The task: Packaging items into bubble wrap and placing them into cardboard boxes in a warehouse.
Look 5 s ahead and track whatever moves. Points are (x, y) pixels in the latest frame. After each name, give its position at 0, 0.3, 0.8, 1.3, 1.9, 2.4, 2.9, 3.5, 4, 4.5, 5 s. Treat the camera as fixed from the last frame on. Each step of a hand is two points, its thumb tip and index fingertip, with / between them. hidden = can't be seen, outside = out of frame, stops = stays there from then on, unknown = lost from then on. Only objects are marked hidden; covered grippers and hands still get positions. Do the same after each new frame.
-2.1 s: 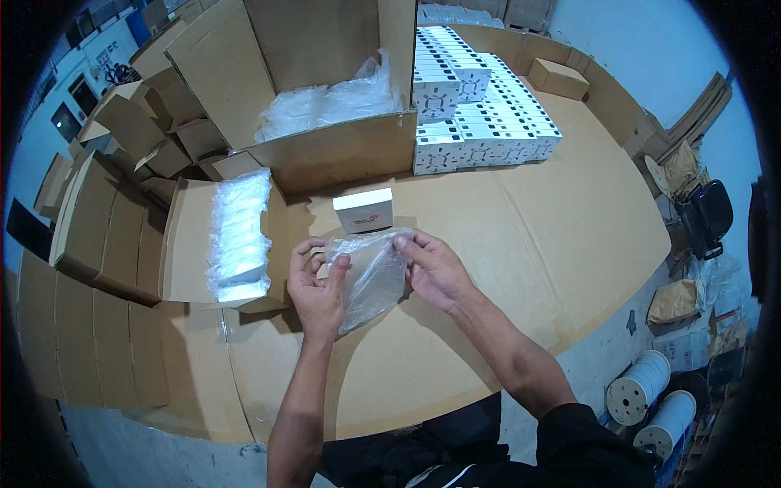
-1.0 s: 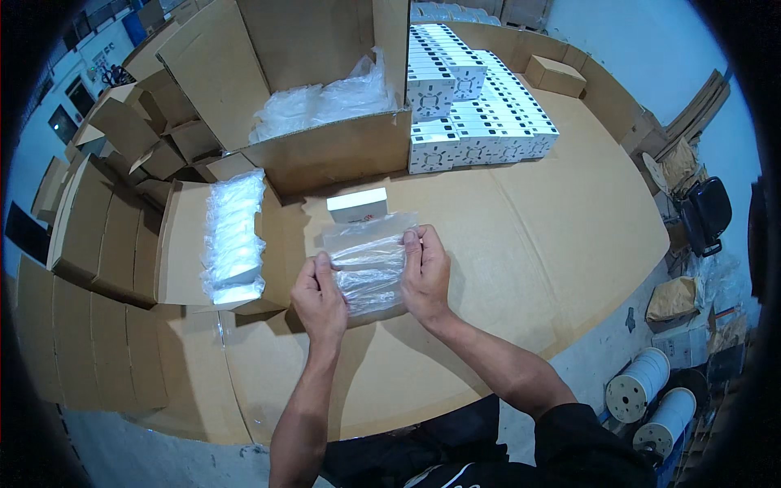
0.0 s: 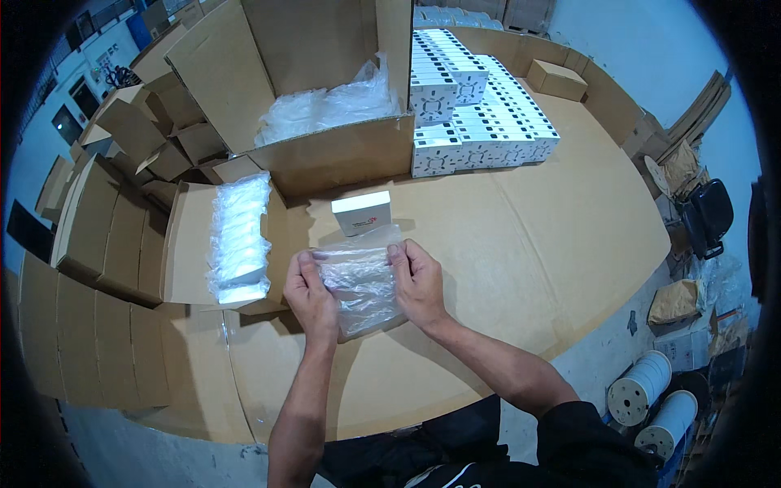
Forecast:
clear bubble wrap bag: (360, 282) (366, 277) (373, 278) (372, 277) (370, 276) (367, 266) (366, 266) (363, 268) (363, 271) (375, 280) (366, 259)
small white box with red logo: (361, 213) (361, 213) (361, 213) (361, 213) (361, 213) (361, 213) (375, 188) (376, 187) (372, 217) (371, 247) (359, 236)
left hand: (302, 253)/(317, 253) (355, 264)/(348, 257) (375, 275)/(357, 264) (373, 272)/(347, 259) (385, 288)/(355, 257) (382, 288)/(352, 250) (381, 288)/(349, 253) (378, 285)/(348, 250) (376, 285)/(346, 254) (374, 270)/(358, 255) (349, 244)/(344, 236)
right hand: (393, 245)/(392, 263) (392, 245)/(393, 257) (402, 239)/(406, 218) (392, 258)/(392, 249) (372, 258)/(368, 249) (410, 192)/(398, 177) (404, 190)/(410, 176) (415, 199)/(422, 187) (409, 213)/(418, 199) (394, 225)/(398, 213) (383, 224)/(381, 219)

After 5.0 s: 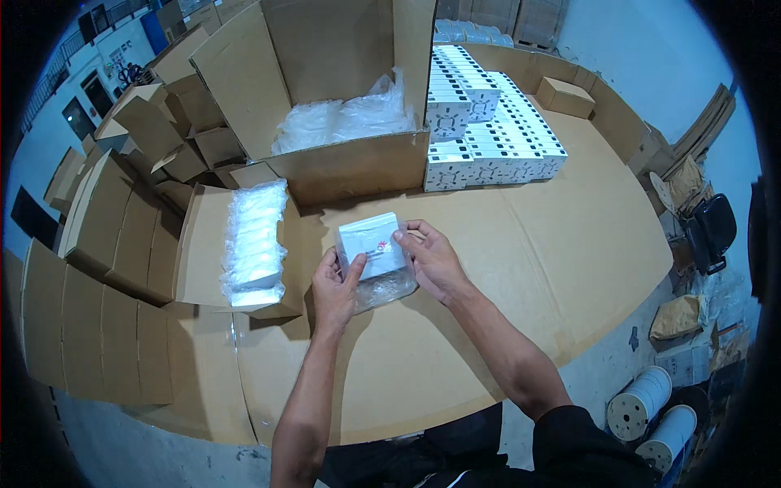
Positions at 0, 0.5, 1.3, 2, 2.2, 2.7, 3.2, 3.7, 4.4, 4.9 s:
clear bubble wrap bag: (377, 270) (372, 263) (374, 254) (374, 256) (373, 256) (374, 259) (374, 260) (371, 264) (263, 250) (248, 269)
small white box with red logo: (372, 246) (372, 264) (374, 259) (375, 261) (374, 261) (376, 262) (374, 261) (370, 265) (265, 251) (250, 269)
left hand: (361, 254)/(357, 246) (339, 242)/(351, 235) (363, 257)/(359, 242) (346, 250)/(336, 262) (345, 251)/(334, 262) (348, 250)/(336, 244) (367, 267)/(359, 249) (370, 270)/(362, 249) (366, 392)/(345, 358) unknown
right hand: (395, 236)/(393, 231) (406, 228)/(402, 225) (388, 253)/(383, 239) (394, 245)/(407, 244) (401, 243)/(400, 227) (391, 258)/(382, 242) (391, 258)/(384, 245) (392, 264)/(383, 249) (304, 258)/(297, 236) (293, 275)/(266, 241)

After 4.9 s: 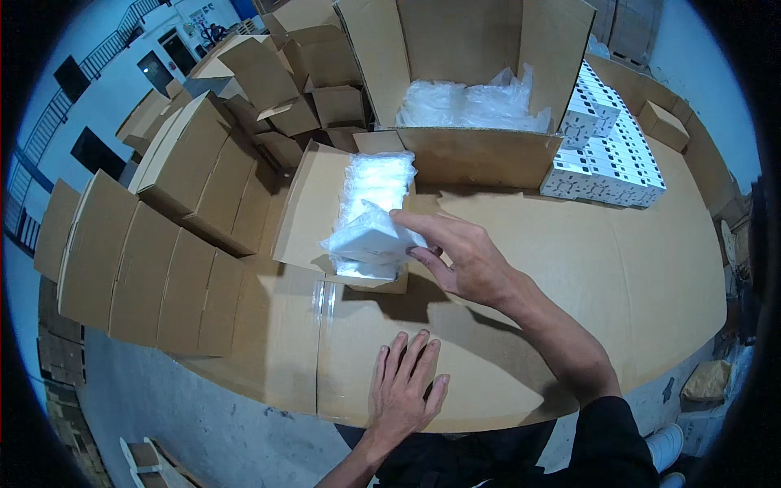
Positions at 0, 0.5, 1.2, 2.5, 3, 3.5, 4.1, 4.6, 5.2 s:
clear bubble wrap bag: (369, 238) (359, 239) (350, 245) (362, 259) hidden hidden hidden hidden hidden
small white box with red logo: (372, 239) (362, 242) (355, 247) (363, 260) hidden hidden hidden hidden hidden
cardboard box of wrapped items: (366, 220) (366, 220) (366, 220) (366, 220) (366, 220) (360, 222) (422, 272) (468, 320) (476, 318)
right hand: (415, 253)/(398, 213) (403, 253)/(365, 225) (372, 265)/(350, 236) (369, 306)/(351, 248) (398, 316)/(373, 222) (504, 316)/(516, 235) (509, 361)/(512, 320) (504, 369)/(507, 350) (504, 360)/(509, 345)

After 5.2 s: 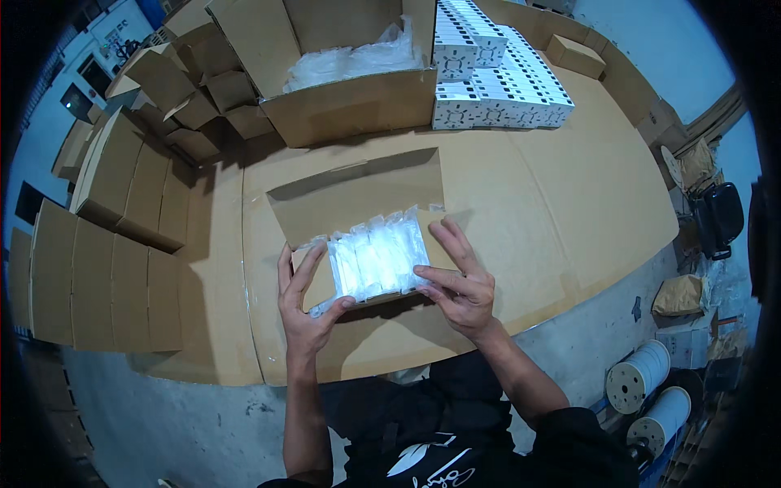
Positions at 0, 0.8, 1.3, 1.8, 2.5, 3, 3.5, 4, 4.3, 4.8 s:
cardboard box of wrapped items: (369, 246) (375, 261) (378, 265) (378, 264) (382, 262) (378, 263) stops
left hand: (357, 302)/(321, 250) (361, 301)/(305, 259) (363, 322)/(306, 282) (334, 313)/(312, 286) (324, 314)/(320, 299) (341, 309)/(323, 295) (345, 306)/(326, 294) (344, 308)/(327, 296) (343, 310)/(328, 301) (365, 306)/(343, 299)
right hand: (419, 289)/(415, 270) (418, 292)/(419, 281) (427, 307)/(403, 294) (428, 317)/(402, 303) (449, 281)/(454, 268) (429, 304)/(429, 296) (402, 304)/(411, 300) (402, 305)/(413, 301) (407, 310)/(404, 298) (399, 300)/(397, 294)

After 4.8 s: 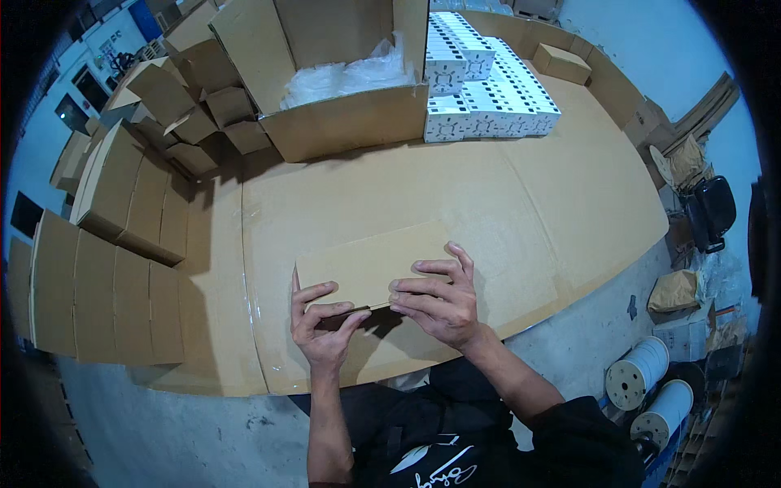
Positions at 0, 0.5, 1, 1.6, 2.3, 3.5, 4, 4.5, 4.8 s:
cardboard box of wrapped items: (376, 270) (373, 269) (372, 266) (380, 268) (379, 272) (384, 263) (370, 256) (160, 209) (33, 227)
left hand: (365, 315)/(344, 308) (357, 314)/(341, 305) (352, 313)/(337, 305) (352, 312)/(335, 304) (358, 313)/(339, 296) (359, 312)/(338, 288) (348, 306)/(318, 282) (160, 285)/(120, 281) unknown
right hand: (399, 307)/(397, 302) (412, 297)/(416, 290) (432, 284)/(437, 278) (427, 292)/(453, 268) (399, 307)/(394, 239) (435, 277)/(435, 237) (483, 242)/(462, 201) (478, 230)/(459, 207) (471, 229)/(454, 209)

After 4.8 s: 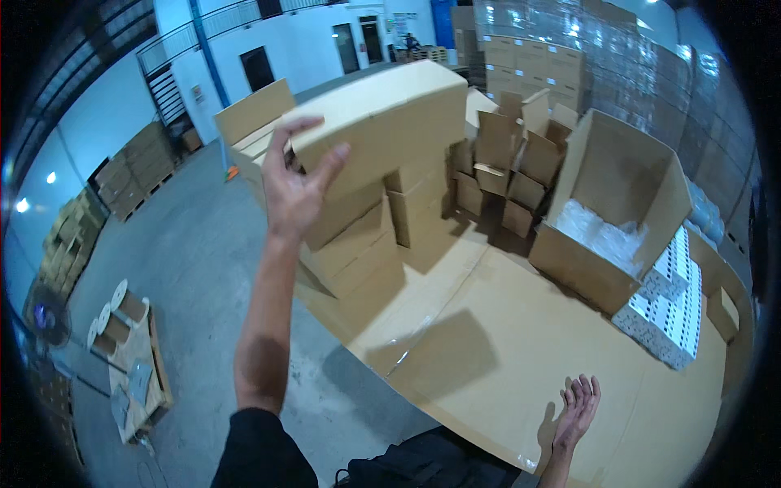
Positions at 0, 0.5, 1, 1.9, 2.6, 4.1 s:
cardboard box of wrapped items: (372, 124) (264, 100) (270, 112) (268, 111) (277, 106) (277, 106)
left hand: (347, 152)/(318, 127) (246, 102)/(228, 95) (254, 113)/(240, 107) (241, 118)/(229, 109) (259, 86)/(242, 71) (379, 125)/(376, 118)
right hand: (591, 396)/(591, 376) (582, 399)/(592, 378) (570, 402)/(585, 382) (571, 404)/(582, 384) (586, 400)/(578, 388) (522, 423)/(528, 410)

